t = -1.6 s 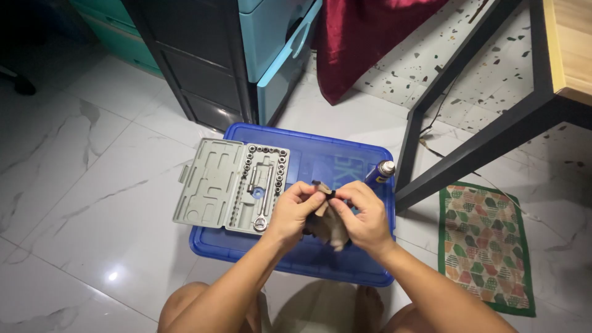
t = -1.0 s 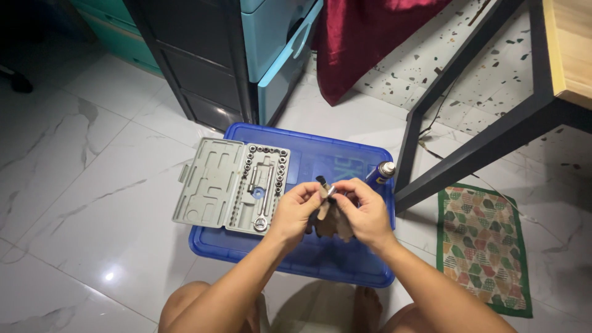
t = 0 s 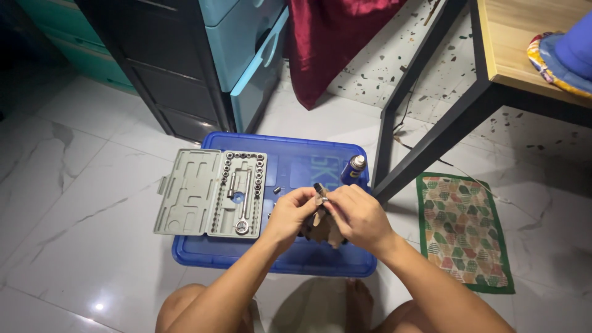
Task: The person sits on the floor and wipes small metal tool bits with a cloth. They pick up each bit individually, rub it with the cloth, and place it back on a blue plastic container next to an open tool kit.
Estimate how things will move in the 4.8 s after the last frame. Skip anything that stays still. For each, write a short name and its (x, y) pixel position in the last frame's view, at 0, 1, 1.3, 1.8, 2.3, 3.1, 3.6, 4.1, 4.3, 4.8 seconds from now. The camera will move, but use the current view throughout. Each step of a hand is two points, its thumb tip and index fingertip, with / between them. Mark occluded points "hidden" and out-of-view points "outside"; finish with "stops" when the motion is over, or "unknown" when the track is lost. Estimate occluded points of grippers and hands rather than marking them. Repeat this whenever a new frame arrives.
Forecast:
tan and black cloth: (323, 222) (309, 208) (309, 208) (303, 211) (218, 180) (160, 198) (157, 201) (166, 195) stops
small metal socket: (325, 199) (312, 189) (308, 194) (297, 190) (291, 182) (253, 189) (245, 190) (213, 178) (207, 184) (200, 193)
left hand: (317, 196)/(322, 198) (303, 193)/(307, 191) (305, 194)/(308, 193) (293, 188)/(298, 189) (191, 162)/(197, 158) (122, 183)/(127, 178) (121, 185)/(129, 182) (132, 179)/(140, 174) stops
right hand: (327, 205)/(328, 199) (320, 192)/(316, 186) (317, 193)/(314, 195) (307, 193)/(308, 187) (301, 183)/(299, 177) (267, 188)/(267, 185) (261, 190)/(261, 185) (231, 175)/(232, 170) (225, 178)/(226, 175) (262, 156)/(263, 151)

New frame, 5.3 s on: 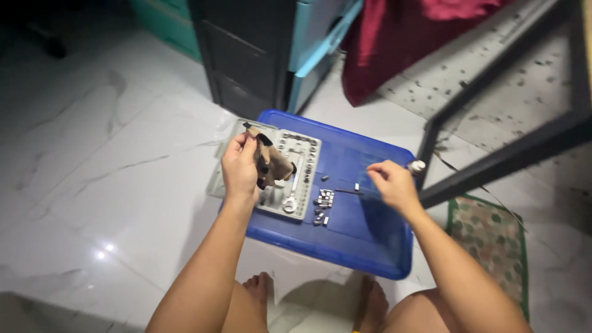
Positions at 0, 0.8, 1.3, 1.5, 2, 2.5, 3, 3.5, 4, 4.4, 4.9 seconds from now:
tan and black cloth: (271, 162) (296, 163) (294, 162) (297, 161) (323, 178) (375, 213) (385, 227) (400, 232) (402, 230) (407, 236) (387, 229)
small metal socket: (326, 220) (326, 220) (326, 220) (325, 219) (363, 188) (390, 199) (406, 204) (408, 206) (404, 203) (405, 205) (394, 203)
left hand: (251, 135)/(257, 135) (276, 138)/(282, 139) (273, 138)/(278, 137) (277, 137)/(282, 138) (311, 157)/(322, 159) (380, 199)/(384, 195) (394, 198)/(397, 201) (404, 205)/(402, 207) (401, 200)/(403, 203) (407, 208)/(408, 209) (386, 202)/(386, 202)
right hand: (370, 173)/(370, 169) (374, 198)/(373, 195) (343, 212)/(340, 203) (327, 225)/(330, 210) (364, 194)/(370, 182) (395, 206)/(401, 196) (413, 216)/(415, 210) (419, 210)/(414, 205) (416, 210)/(412, 205) (415, 211)/(412, 208) (409, 215)/(404, 205)

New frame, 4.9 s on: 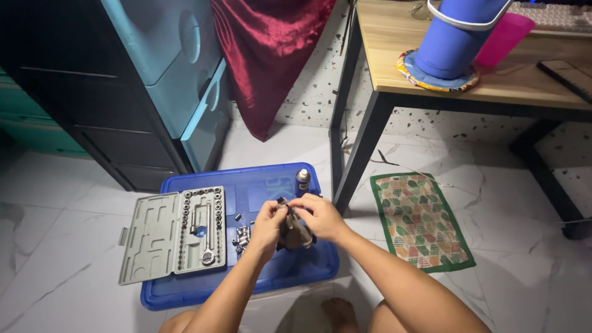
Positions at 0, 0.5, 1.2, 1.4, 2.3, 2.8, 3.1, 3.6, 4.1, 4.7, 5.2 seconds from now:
tan and black cloth: (295, 229) (295, 216) (300, 218) (295, 220) (288, 219) (292, 229) (288, 220) (281, 221) (278, 221) (311, 226) (313, 225)
left hand: (283, 208)/(285, 207) (281, 201)/(285, 199) (292, 205)/(291, 203) (288, 204)/(292, 206) (284, 205)/(284, 205) (276, 207)/(278, 207) (283, 212)/(281, 213) (273, 214)/(271, 216) (272, 206)/(275, 204) (302, 208)/(304, 216) (304, 204)/(315, 218)
right hand: (297, 210)/(291, 204) (301, 194)/(296, 195) (301, 199)/(297, 201) (296, 204)/(298, 203) (291, 202)/(293, 203) (287, 209)/(287, 206) (288, 205)/(287, 205) (281, 206)/(279, 206) (278, 208)/(278, 205) (309, 205)/(309, 205) (316, 209)/(316, 207)

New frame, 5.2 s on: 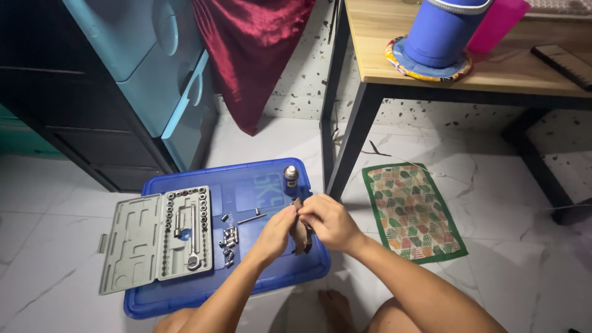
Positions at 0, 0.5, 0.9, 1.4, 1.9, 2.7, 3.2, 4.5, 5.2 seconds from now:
tan and black cloth: (301, 231) (297, 232) (285, 229) (273, 238) (279, 227) (278, 228) (259, 232) (136, 250) (96, 263)
small metal socket: hidden hidden hidden hidden hidden hidden hidden (222, 204) (206, 223)
left hand: (291, 208)/(303, 223) (284, 211)/(296, 217) (273, 209)/(280, 214) (261, 211)/(274, 211) (265, 207)/(271, 215) (267, 208)/(281, 215) (244, 211)/(262, 213) (89, 235)/(111, 223) (38, 256)/(65, 240)
right hand: (303, 215)/(303, 212) (295, 214)/(294, 212) (283, 211)/(284, 212) (265, 222)/(265, 217) (274, 206)/(275, 208) (278, 213)/(278, 212) (270, 214)/(267, 203) (226, 208)/(223, 202) (209, 226)/(209, 219)

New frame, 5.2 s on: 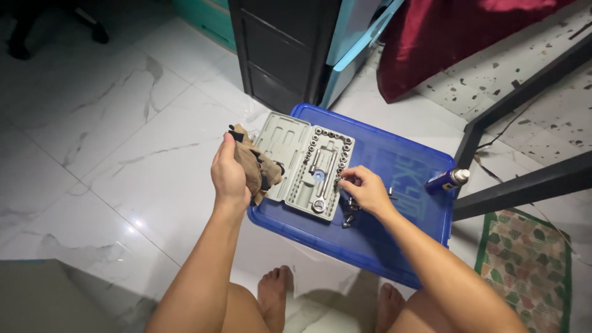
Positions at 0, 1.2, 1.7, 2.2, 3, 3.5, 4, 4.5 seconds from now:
tan and black cloth: (257, 166) (263, 165) (263, 164) (266, 166) (282, 160) (284, 159) (285, 159) (285, 164)
small metal socket: (339, 179) (340, 174) (348, 174) (335, 181) (347, 135) (344, 134) (346, 134) (339, 174)
left hand: (225, 135)/(243, 131) (235, 132)/(255, 129) (236, 132)/(257, 133) (241, 132)/(262, 135) (263, 129)/(280, 137) stops
right hand: (341, 183)/(343, 176) (343, 181)/(342, 174) (350, 178)/(351, 175) (333, 184)/(341, 182) (348, 135)/(352, 134) (342, 138)/(347, 133) (344, 136)/(348, 133) (342, 174)/(345, 172)

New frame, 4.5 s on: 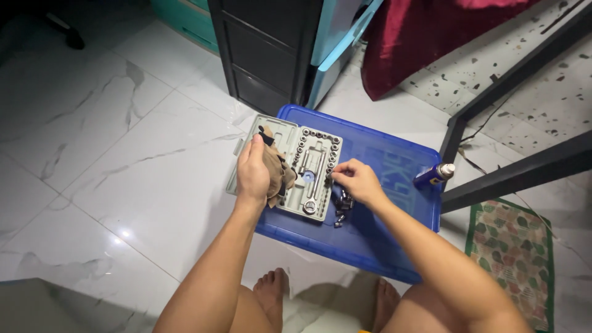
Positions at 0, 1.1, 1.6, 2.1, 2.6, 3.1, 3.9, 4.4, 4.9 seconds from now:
tan and black cloth: (277, 168) (294, 173) (329, 176) (308, 172) (297, 170) (372, 198) (415, 224) (432, 236) (430, 219)
small metal socket: (382, 191) (382, 191) (382, 191) (382, 191) (379, 193) (389, 181) (449, 204) hidden hidden
left hand: (255, 135)/(273, 142) (261, 137)/(277, 131) (308, 142)/(317, 144) (283, 140)/(299, 135) (272, 139)/(289, 137) (356, 178)/(359, 180) (424, 203)/(427, 202) (444, 213)/(447, 213) (436, 209)/(434, 209)
right hand: (333, 175)/(336, 173) (403, 173)/(406, 166) (412, 207)/(414, 196) (399, 197)/(400, 195) (378, 193)/(384, 196) (394, 186)/(389, 183) (459, 215)/(454, 205) (458, 220)/(455, 205) (455, 219)/(447, 217)

